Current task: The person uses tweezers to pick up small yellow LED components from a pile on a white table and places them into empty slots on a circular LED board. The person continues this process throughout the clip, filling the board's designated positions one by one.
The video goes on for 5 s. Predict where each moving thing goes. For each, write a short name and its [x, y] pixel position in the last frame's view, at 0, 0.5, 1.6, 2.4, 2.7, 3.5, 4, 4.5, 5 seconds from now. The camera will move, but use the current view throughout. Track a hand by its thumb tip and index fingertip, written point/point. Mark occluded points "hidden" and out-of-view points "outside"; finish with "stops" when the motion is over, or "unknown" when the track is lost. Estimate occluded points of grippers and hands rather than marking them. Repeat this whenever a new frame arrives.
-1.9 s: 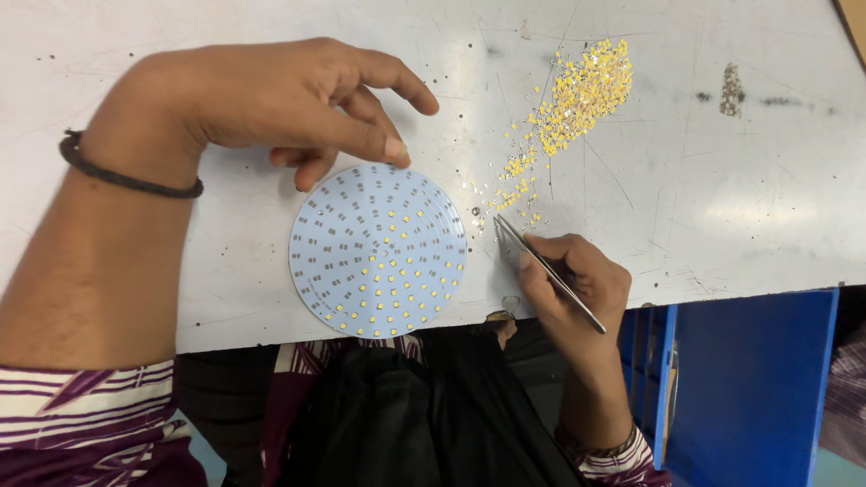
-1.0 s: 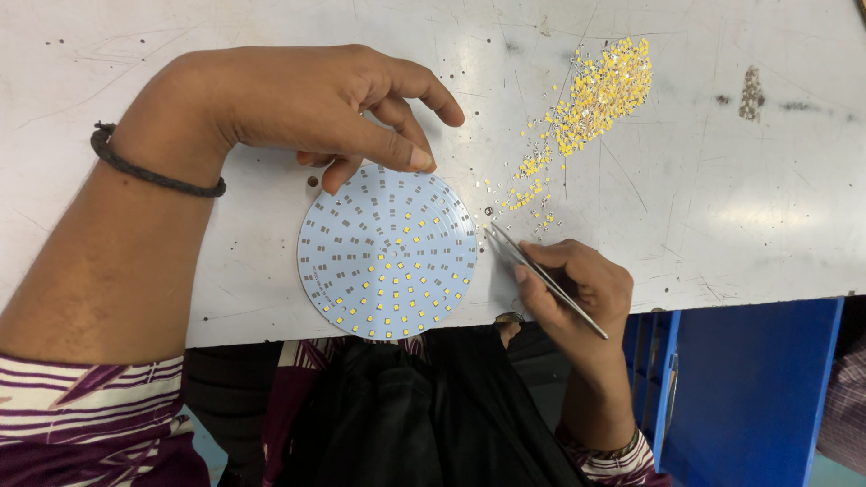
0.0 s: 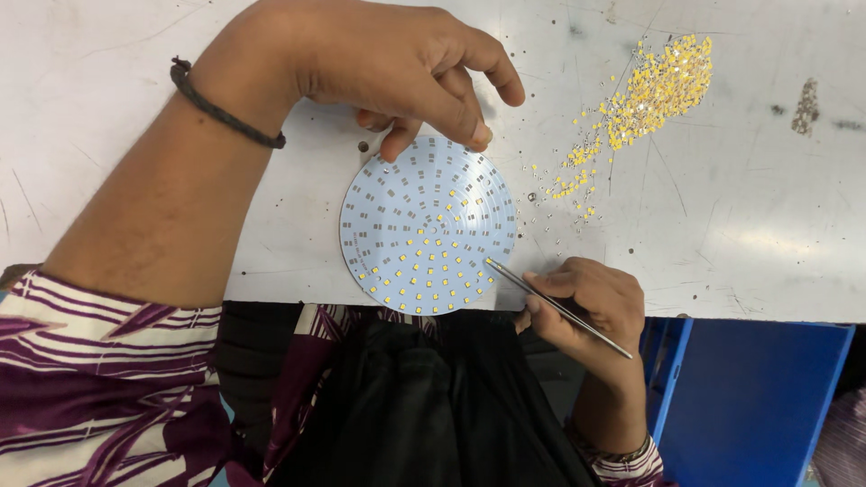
metal tweezers: [559, 308] [537, 321] [612, 286] [603, 292] [605, 292] [559, 283] [578, 298] [560, 303] [632, 284]
small yellow LED chip: hidden hidden [544, 236] [544, 236] [547, 235] [476, 250] [476, 252] [476, 252] hidden
left hand: [473, 145]/[501, 93] [469, 149]/[500, 98] [472, 145]/[504, 100] [476, 147]/[505, 100] [476, 148]/[505, 98] [466, 148]/[492, 96] [465, 151]/[494, 96] [467, 151]/[492, 96] [477, 152]/[515, 107]
right hand: [523, 295]/[537, 284] [501, 303]/[523, 296] [586, 264]/[598, 260] [572, 272]/[588, 266] [575, 270]/[589, 266] [524, 278]/[531, 261] [539, 288]/[547, 272] [520, 294]/[534, 281] [596, 263]/[600, 252]

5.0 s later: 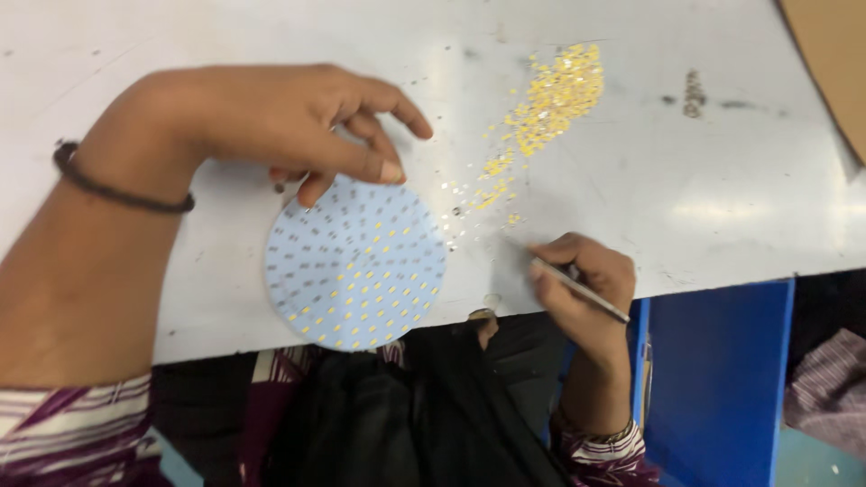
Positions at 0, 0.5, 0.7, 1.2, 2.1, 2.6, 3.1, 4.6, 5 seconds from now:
metal tweezers: [570, 281] [571, 267] [574, 266] [579, 266] [528, 307] [566, 265] [591, 267] [443, 311] [599, 268]
round pale blue LED board: [356, 261] [356, 261] [356, 261] [356, 261] [356, 261] [356, 261] [356, 261] [329, 279] [352, 268]
left hand: [392, 182]/[430, 130] [407, 190]/[430, 136] [409, 193]/[430, 137] [403, 189]/[435, 141] [384, 192]/[420, 143] [404, 196]/[428, 145] [403, 197]/[424, 145] [394, 217]/[431, 166] [398, 152]/[424, 102]
right hand: [534, 266]/[536, 255] [548, 254]/[553, 245] [550, 252]/[553, 240] [553, 251]/[555, 240] [481, 293]/[493, 283] [540, 254]/[548, 241] [572, 248]/[567, 246] [410, 304]/[419, 290] [575, 249]/[576, 242]

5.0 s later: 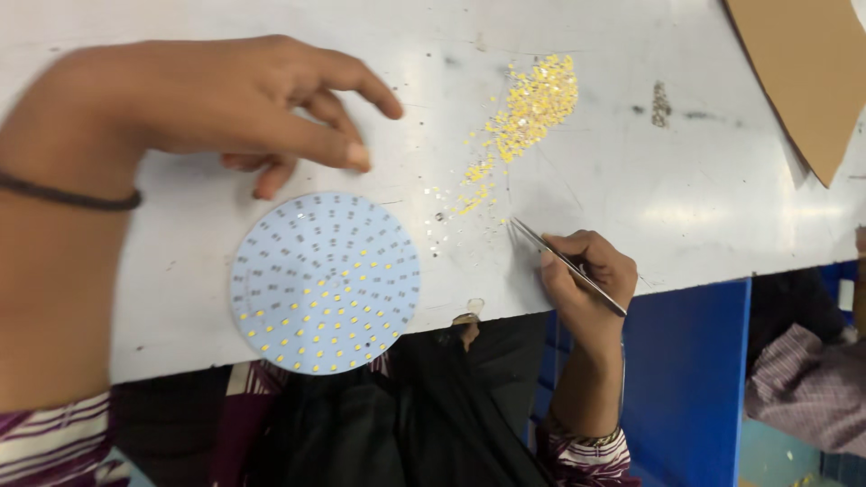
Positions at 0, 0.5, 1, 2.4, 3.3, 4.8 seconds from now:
metal tweezers: [570, 266] [553, 272] [511, 310] [632, 42] [574, 195] [499, 320]
left hand: [362, 161]/[389, 109] [357, 178]/[378, 131] [333, 182]/[373, 134] [348, 159]/[379, 117] [372, 193]/[390, 140] [325, 180]/[360, 121]
right hand: [545, 249]/[547, 242] [529, 261]/[536, 251] [475, 304]/[481, 294] [617, 11]/[600, 31] [566, 175]/[560, 170] [471, 297]/[488, 293]

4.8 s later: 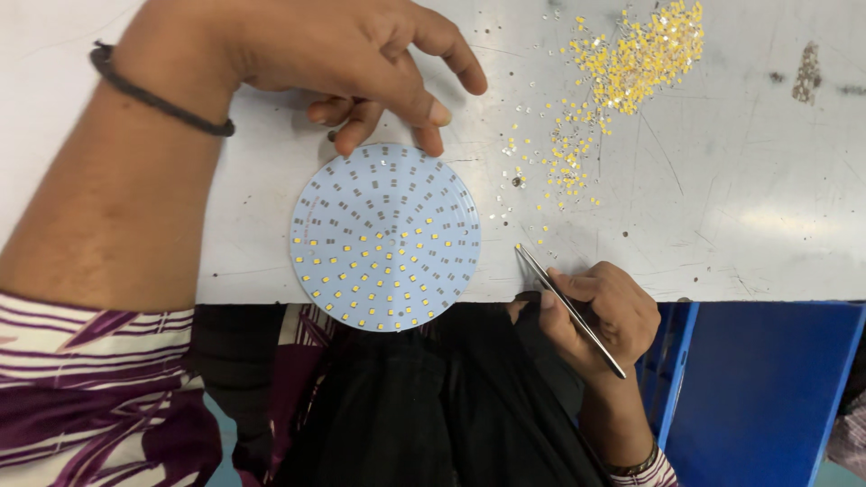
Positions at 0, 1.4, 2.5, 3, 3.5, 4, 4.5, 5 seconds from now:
metal tweezers: [571, 311] [598, 291] [518, 312] [520, 281] [609, 271] [603, 271] [691, 246] [516, 314]
left hand: [420, 131]/[460, 79] [408, 118]/[457, 81] [429, 117]/[462, 73] [436, 120]/[467, 79] [436, 130]/[474, 88] [426, 141]/[462, 90] [441, 128]/[480, 82] [441, 109]/[473, 58]
right hand: [544, 282]/[563, 281] [573, 266]/[586, 264] [486, 294]/[500, 281] [488, 282]/[485, 263] [583, 248]/[589, 239] [577, 252]/[582, 243] [717, 254]/[696, 264] [483, 292]/[502, 286]

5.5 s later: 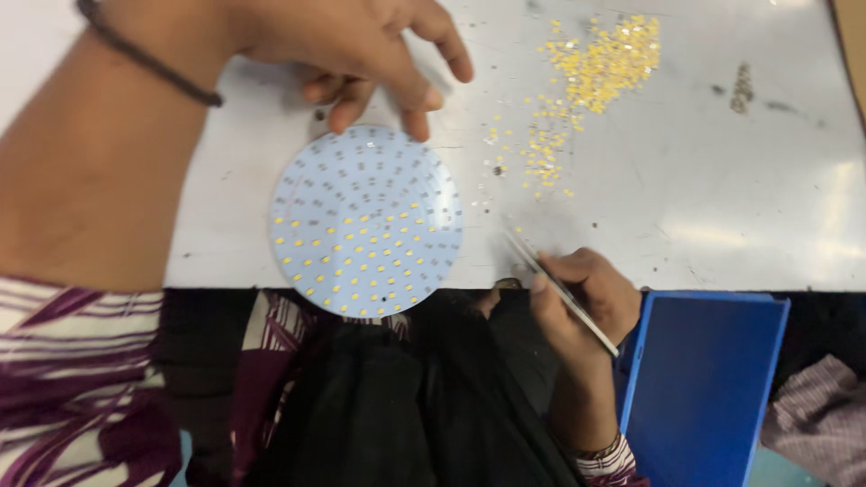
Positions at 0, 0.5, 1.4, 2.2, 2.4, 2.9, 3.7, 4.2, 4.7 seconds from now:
metal tweezers: [562, 291] [565, 296] [484, 355] [598, 265] [595, 267] [578, 282] [493, 333] [594, 264] [591, 261]
small yellow LED chip: hidden [509, 238] [428, 294] hidden hidden hidden hidden hidden hidden
small yellow LED chip: hidden hidden hidden [553, 198] [553, 198] [524, 222] hidden hidden hidden
left hand: [413, 113]/[445, 63] [410, 116]/[439, 69] [419, 114]/[444, 66] [411, 108]/[443, 75] [412, 117]/[434, 81] [406, 115]/[442, 74] [402, 115]/[438, 66] [417, 114]/[438, 77] [412, 112]/[441, 77]
right hand: [531, 270]/[546, 262] [535, 275]/[554, 269] [455, 330]/[472, 326] [581, 246]/[585, 240] [577, 248]/[584, 240] [549, 257]/[560, 258] [459, 309]/[479, 309] [577, 243]/[582, 235] [573, 239]/[578, 232]

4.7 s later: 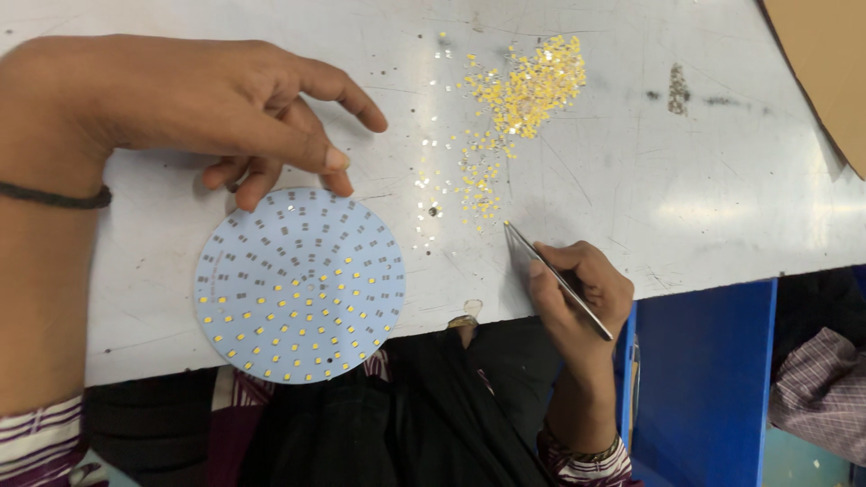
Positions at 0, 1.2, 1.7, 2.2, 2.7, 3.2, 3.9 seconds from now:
metal tweezers: [559, 281] [543, 284] [535, 284] [493, 335] [490, 344] [531, 272] [501, 324]
right hand: [539, 261]/[543, 253] [520, 262]/[526, 254] [513, 264]/[521, 254] [456, 316]/[473, 312] [449, 318]/[462, 309] [508, 254]/[514, 244] [459, 308]/[469, 295]

